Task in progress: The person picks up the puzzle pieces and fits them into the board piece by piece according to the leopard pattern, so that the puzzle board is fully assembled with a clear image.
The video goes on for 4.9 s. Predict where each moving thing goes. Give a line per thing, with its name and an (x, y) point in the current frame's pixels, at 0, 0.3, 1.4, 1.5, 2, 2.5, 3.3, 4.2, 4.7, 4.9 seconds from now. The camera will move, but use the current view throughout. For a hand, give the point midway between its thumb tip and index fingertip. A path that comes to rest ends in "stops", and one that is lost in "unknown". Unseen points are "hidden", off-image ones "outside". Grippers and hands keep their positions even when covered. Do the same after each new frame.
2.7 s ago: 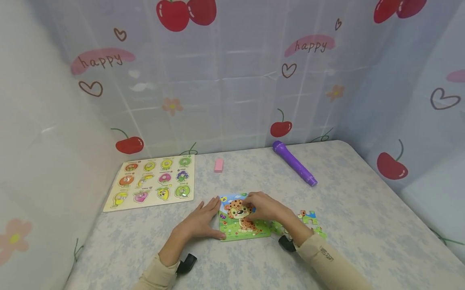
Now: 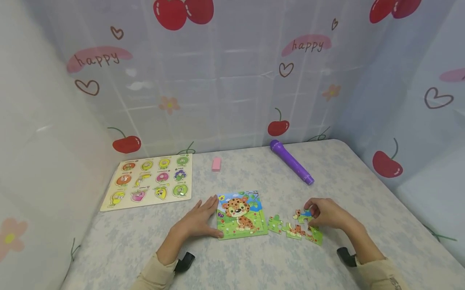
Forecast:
blue and green puzzle piece: (303, 215) (294, 214) (256, 207) stops
right hand: (308, 218) (299, 215) (258, 210) (257, 210) (256, 211) (256, 211) (258, 210) (274, 222) stops

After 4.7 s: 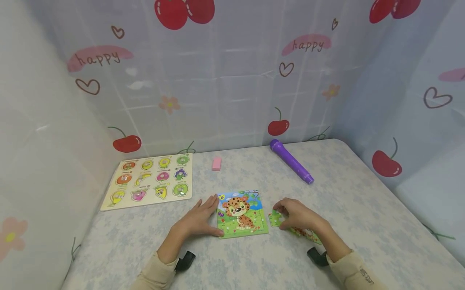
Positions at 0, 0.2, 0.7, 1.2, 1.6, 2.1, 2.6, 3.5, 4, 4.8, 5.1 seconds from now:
green grass puzzle piece: (276, 219) (276, 219) (274, 215) (263, 217) (245, 221) (233, 222) (230, 223) stops
right hand: (278, 219) (278, 220) (276, 216) (264, 217) (247, 220) (235, 224) (231, 225) (232, 225) (241, 221) (282, 222) (292, 228)

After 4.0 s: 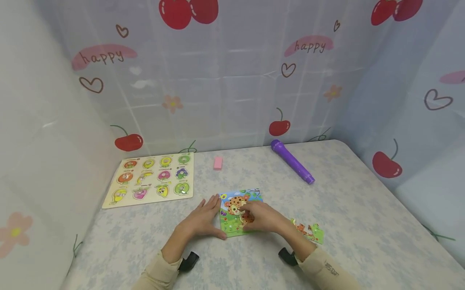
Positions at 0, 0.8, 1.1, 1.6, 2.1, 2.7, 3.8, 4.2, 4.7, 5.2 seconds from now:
leopard body puzzle piece: (299, 228) (299, 228) (294, 225) (295, 225) (292, 225) (277, 222) (246, 219) stops
right hand: (243, 220) (283, 222) (293, 227) (300, 231) (297, 230) (282, 224) (250, 222) (249, 222) (249, 222) (262, 221)

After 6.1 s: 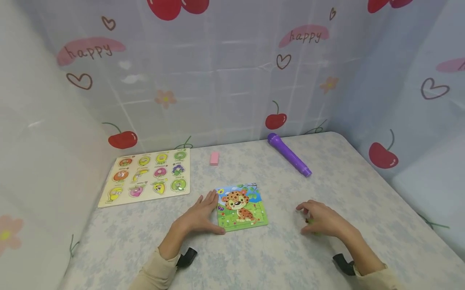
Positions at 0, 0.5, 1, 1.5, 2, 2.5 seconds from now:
green puzzle piece with leopard tail: (313, 225) (313, 225) (311, 224) (299, 219) (268, 213) (259, 213)
right hand: (300, 223) (314, 226) (313, 226) (298, 221) (271, 215) (260, 214)

